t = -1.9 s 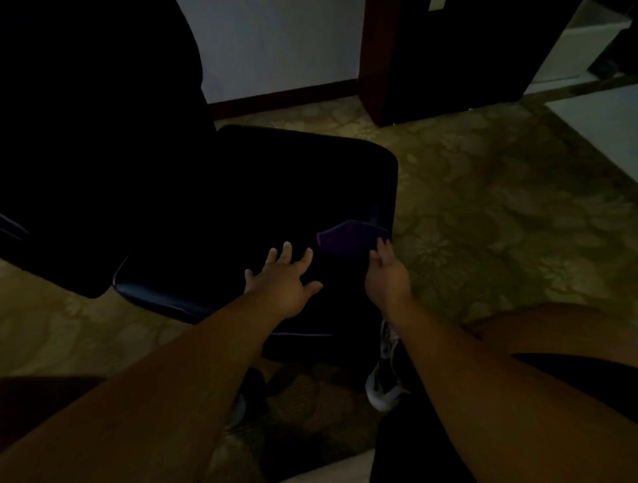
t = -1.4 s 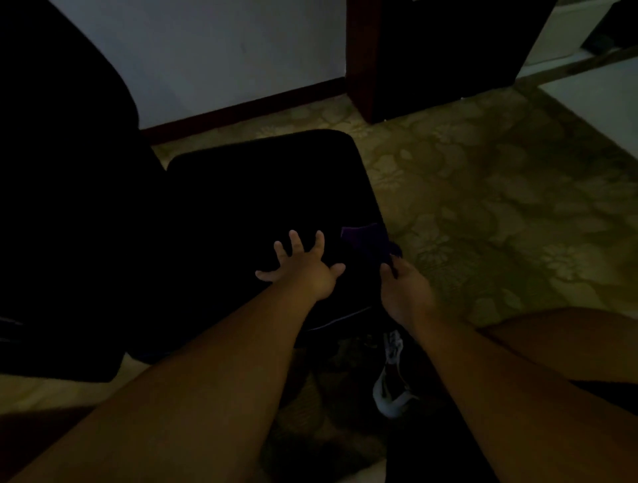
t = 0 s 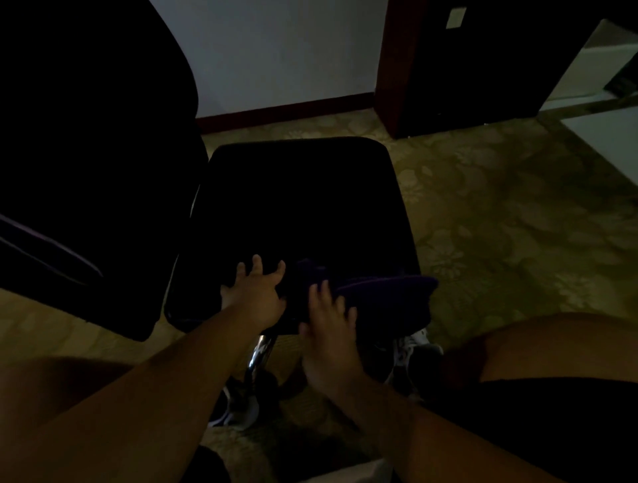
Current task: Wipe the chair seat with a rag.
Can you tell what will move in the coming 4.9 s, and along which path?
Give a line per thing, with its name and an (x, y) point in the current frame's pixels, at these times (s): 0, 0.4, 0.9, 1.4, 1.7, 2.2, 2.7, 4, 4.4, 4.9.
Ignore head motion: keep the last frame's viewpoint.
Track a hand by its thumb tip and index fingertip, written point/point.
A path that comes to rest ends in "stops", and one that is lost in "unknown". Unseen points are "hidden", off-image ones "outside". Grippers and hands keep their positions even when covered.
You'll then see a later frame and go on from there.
black office chair: (224, 209) (211, 220) (200, 225) (192, 222) (186, 223) (168, 233) (156, 210) (149, 178) (151, 190) (146, 190)
purple rag: (364, 301) (341, 295) (314, 296) (237, 278) (269, 285) (254, 281) (171, 257) (192, 203) (146, 267) hidden
left hand: (286, 296)/(280, 256) (251, 284)/(250, 252) (202, 311)/(209, 284) (182, 310)/(180, 279) (118, 291)/(123, 276) (93, 278)/(77, 274) (88, 260)/(85, 245) (108, 248)/(92, 223) (95, 234)/(89, 232) (105, 241)/(90, 223)
right hand: (307, 320)/(316, 279) (326, 334)/(307, 285) (297, 340)/(268, 292) (218, 320)/(171, 292) (259, 333)/(223, 298) (245, 332)/(204, 299) (148, 285)/(134, 267) (176, 215)/(187, 206) (130, 272)/(141, 276) (192, 198)/(194, 189)

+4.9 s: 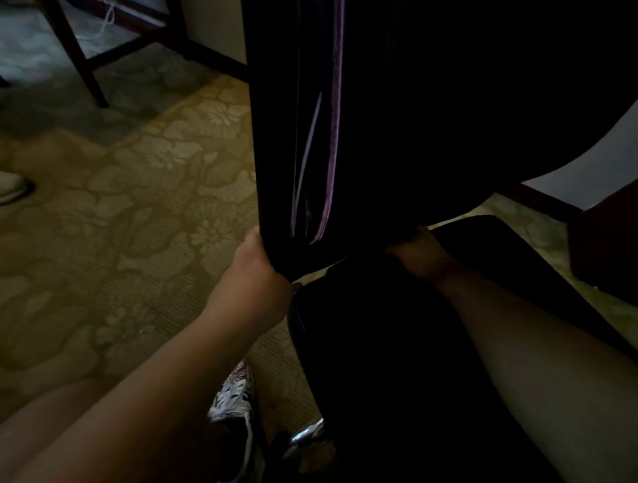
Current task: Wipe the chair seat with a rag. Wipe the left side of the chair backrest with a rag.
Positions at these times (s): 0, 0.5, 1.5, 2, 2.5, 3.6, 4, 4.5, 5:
black office chair: (379, 244) (395, 237) (413, 240) (399, 236) (392, 278) (435, 415) (472, 475) (488, 478) (452, 321)
purple rag: hidden hidden hidden (418, 244) (310, 352) outside outside outside hidden
left hand: (297, 274)/(290, 234) (277, 262)/(290, 221) (293, 257)/(298, 215) (299, 256)/(297, 217) (278, 300)/(269, 249) outside/(252, 462) outside outside/(301, 470) outside/(297, 451)
right hand: (384, 250)/(387, 237) (427, 233)/(432, 234) (460, 219)/(455, 201) (416, 257)/(418, 260) (284, 386)/(282, 371) outside outside outside unknown

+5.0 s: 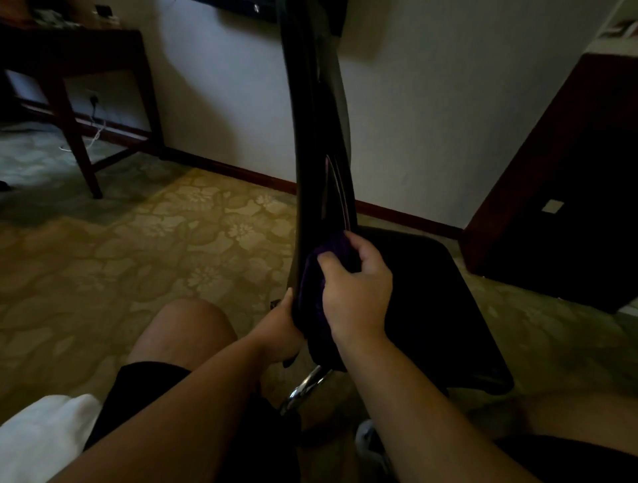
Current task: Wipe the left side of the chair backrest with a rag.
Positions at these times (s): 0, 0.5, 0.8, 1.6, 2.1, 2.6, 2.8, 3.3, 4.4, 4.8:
black office chair: (334, 209) (337, 242) (375, 250) (362, 202) (363, 201) (322, 165) (355, 201) (365, 205) (321, 194) (324, 188)
purple rag: (324, 274) (317, 313) (314, 163) (296, 102) (300, 158) (308, 220) (296, 140) (316, 170) (309, 241) (299, 226)
left hand: (314, 331)/(301, 278) (300, 334)/(301, 283) (288, 281)/(298, 245) (277, 60)/(275, 84) (295, 97)/(291, 90) (296, 93)/(291, 81) (292, 94)/(286, 84) (295, 98)/(298, 94) (301, 139)/(298, 142) (298, 148)/(297, 153)
right hand: (324, 250)/(341, 228) (315, 300)/(322, 281) (310, 159)/(326, 127) (292, 93)/(300, 65) (294, 146)/(300, 120) (320, 200)/(325, 180) (295, 128)/(293, 117) (312, 159)/(314, 148) (314, 228)/(318, 218) (313, 214)/(314, 197)

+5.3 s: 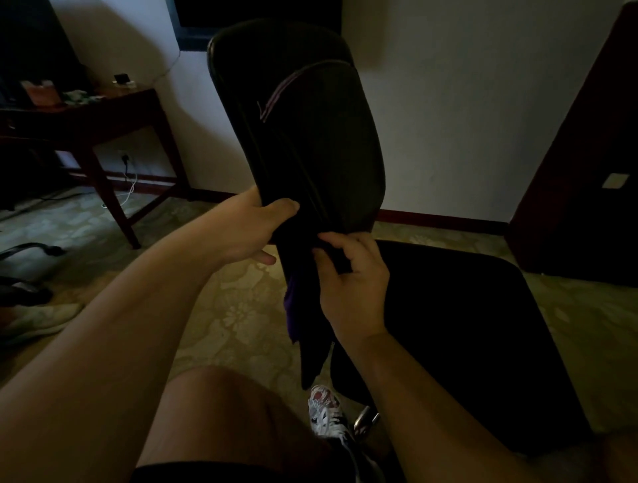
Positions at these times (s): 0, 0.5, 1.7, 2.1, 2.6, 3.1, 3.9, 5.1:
black office chair: (334, 219) (346, 263) (341, 258) (344, 259) (342, 264) (339, 261) (338, 268) (343, 270)
purple rag: (309, 284) (330, 347) (332, 312) (339, 335) (340, 347) (338, 349) (340, 361) (333, 356)
right hand: (320, 250)/(318, 238) (333, 330)/(333, 320) (343, 292)/(351, 281) (347, 314)/(352, 306) (354, 319)/(361, 310) (342, 332)/(351, 324) (341, 345)/(347, 335) (343, 326)/(354, 320)

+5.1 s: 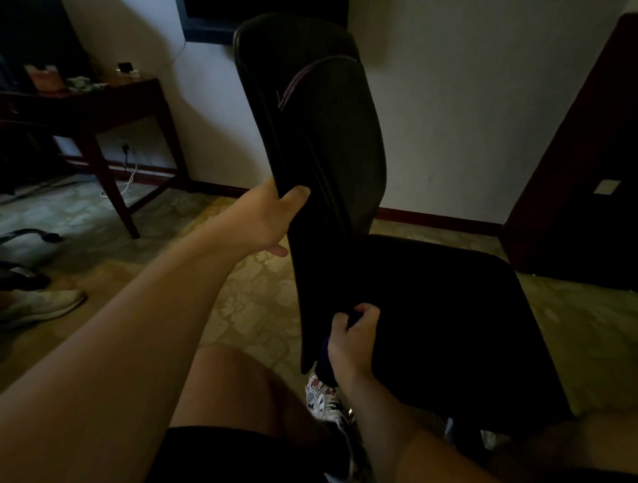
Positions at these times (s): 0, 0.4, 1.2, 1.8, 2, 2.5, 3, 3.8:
black office chair: (349, 254) (351, 252) (359, 248) (359, 249) (356, 251) (372, 249) (356, 251) (377, 247)
purple rag: (334, 339) (325, 355) (329, 324) (334, 285) (328, 308) (322, 193) (326, 320) (324, 179)
left hand: (306, 185)/(305, 174) (300, 314)/(308, 300) (292, 255)/(310, 232) (290, 258)/(303, 224) (289, 263)/(311, 225) (303, 252)/(314, 223) (287, 267)/(313, 228) (286, 261)/(302, 226)
right hand: (344, 311)/(355, 305) (339, 322)/(356, 319) (317, 309)/(327, 305) (316, 288)/(320, 273) (319, 302)/(324, 289) (312, 183)/(316, 165) (320, 320)/(321, 308) (316, 172)/(319, 156)

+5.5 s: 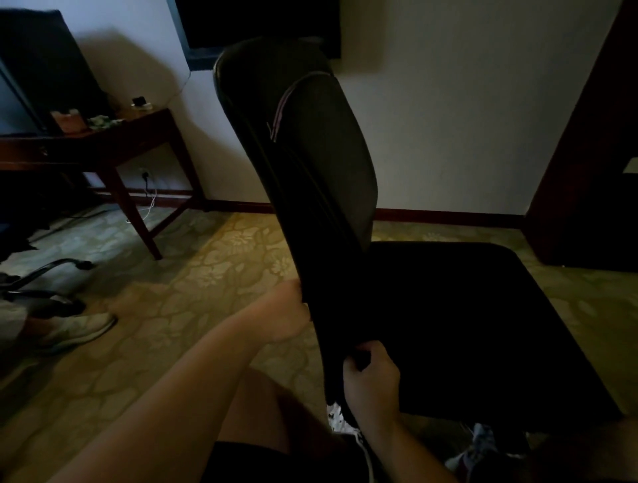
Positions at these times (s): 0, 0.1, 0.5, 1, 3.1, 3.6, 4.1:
black office chair: hidden (357, 267) (352, 243) (329, 258) hidden hidden (318, 201)
purple rag: (359, 359) (347, 360) (333, 286) (277, 151) (286, 79) (267, 129) (285, 78)
right hand: (346, 356)/(350, 347) (337, 352)/(341, 347) (316, 277)/(319, 265) (253, 134)/(269, 87) (284, 91)/(275, 63) (252, 129)/(243, 106) (285, 92)/(274, 65)

